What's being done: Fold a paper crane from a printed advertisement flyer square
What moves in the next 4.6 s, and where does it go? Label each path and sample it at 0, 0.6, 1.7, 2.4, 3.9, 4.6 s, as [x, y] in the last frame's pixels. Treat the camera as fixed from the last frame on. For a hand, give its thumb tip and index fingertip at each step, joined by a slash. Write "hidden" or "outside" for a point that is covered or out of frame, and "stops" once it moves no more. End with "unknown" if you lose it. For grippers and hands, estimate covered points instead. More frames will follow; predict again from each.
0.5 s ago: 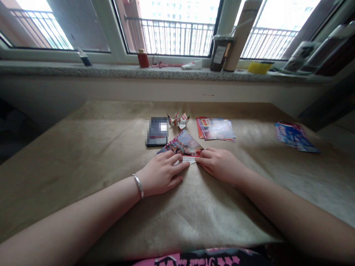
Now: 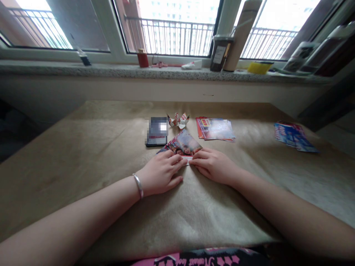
right hand: [196, 165]/[189, 165] [198, 166]/[191, 166] [207, 161]/[199, 163] [212, 158]/[205, 162] [220, 152]/[214, 157] [202, 166]/[192, 167]

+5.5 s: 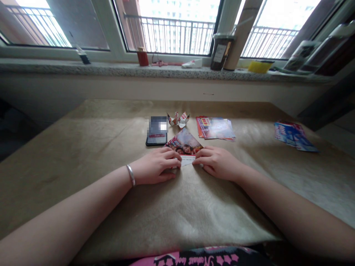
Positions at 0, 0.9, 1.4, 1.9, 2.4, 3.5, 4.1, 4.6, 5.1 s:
printed flyer paper square: [184, 147] [185, 149] [185, 149] [185, 149] [187, 148] [191, 160] [189, 155] [190, 156] [194, 154]
left hand: [176, 175]/[180, 170] [165, 171]/[173, 174] [163, 170]/[171, 176] [171, 172]/[171, 173] [177, 168]/[187, 167] [173, 164]/[180, 159] [176, 167]/[182, 162] [176, 168]/[184, 157] [179, 168]/[185, 164]
right hand: [203, 164]/[193, 165] [207, 162]/[198, 164] [212, 158]/[207, 162] [218, 155]/[213, 160] [214, 151]/[205, 151] [208, 166]/[197, 159] [208, 163]/[198, 161] [207, 167]/[203, 169] [205, 162]/[205, 164]

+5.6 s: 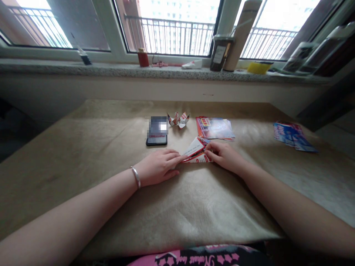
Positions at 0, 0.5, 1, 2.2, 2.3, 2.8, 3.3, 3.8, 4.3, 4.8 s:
printed flyer paper square: [197, 152] [198, 153] [198, 153] [198, 152] [197, 152] [196, 151] [195, 152] [201, 146] stops
left hand: [179, 172]/[187, 159] [180, 178]/[190, 162] [179, 178]/[190, 162] [181, 175]/[191, 168] [182, 174]/[191, 167] [183, 172]/[191, 166] [182, 171]/[189, 166] [181, 170]/[190, 166] [178, 169]/[186, 169] [177, 168]/[185, 166]
right hand: [206, 152]/[207, 155] [206, 151]/[206, 153] [205, 151]/[206, 152] [197, 158]/[200, 159] [197, 157]/[200, 158] [195, 158]/[200, 158] [194, 157]/[199, 157] [194, 163]/[190, 164] stops

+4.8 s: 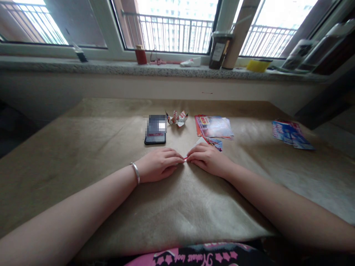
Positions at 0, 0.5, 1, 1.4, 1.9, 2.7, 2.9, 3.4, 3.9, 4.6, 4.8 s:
printed flyer paper square: [202, 143] [201, 143] [202, 143] [202, 143] [201, 142] [195, 147] [193, 147] stops
left hand: [176, 167]/[184, 164] [179, 167]/[185, 162] [178, 165]/[182, 163] [175, 165]/[179, 165] [177, 167]/[185, 163] [177, 166]/[184, 163] [175, 162]/[179, 162] [177, 166]/[185, 160] [177, 166]/[186, 161] [173, 162]/[176, 162] [173, 161]/[174, 162]
right hand: [191, 160]/[187, 162] [190, 160]/[187, 162] [191, 161]/[188, 163] [191, 160]/[187, 163] [190, 159]/[186, 161] [200, 158]/[197, 162] [195, 160]/[190, 162] [193, 159]/[188, 160] [196, 159]/[192, 160] stops

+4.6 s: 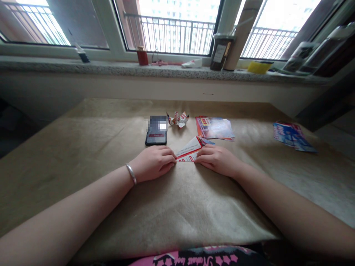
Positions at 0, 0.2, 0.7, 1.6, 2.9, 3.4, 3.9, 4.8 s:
printed flyer paper square: [192, 150] [193, 150] [192, 150] [196, 151] [188, 155] stops
left hand: [174, 164]/[177, 164] [174, 163]/[175, 164] [173, 163]/[174, 165] [174, 163]/[174, 165] [177, 169]/[184, 160] [179, 174]/[184, 161] [180, 175]/[190, 163] [171, 162]/[179, 156]
right hand: [199, 162]/[196, 164] [198, 161]/[195, 164] [204, 160]/[202, 164] [216, 160]/[214, 165] [200, 154]/[197, 149] [204, 147]/[201, 149] [202, 160]/[200, 159] [202, 164]/[191, 155]

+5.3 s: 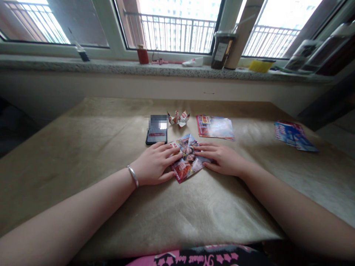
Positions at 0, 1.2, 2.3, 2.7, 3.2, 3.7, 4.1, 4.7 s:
printed flyer paper square: [186, 157] [187, 152] [191, 145] [190, 146] [189, 146] [189, 145] [186, 146] [187, 151]
left hand: [178, 174]/[185, 155] [172, 161]/[176, 157] [174, 161]/[183, 156] [175, 161]/[181, 157] [172, 158]/[168, 159] [169, 154]/[171, 146] [170, 151]/[173, 142] [176, 166]/[182, 166]
right hand: [204, 165]/[193, 155] [207, 161]/[203, 163] [203, 152]/[200, 144] [205, 152]/[202, 146] [208, 152]/[202, 146] [204, 154]/[200, 146] [206, 152]/[204, 152] [204, 161]/[200, 163]

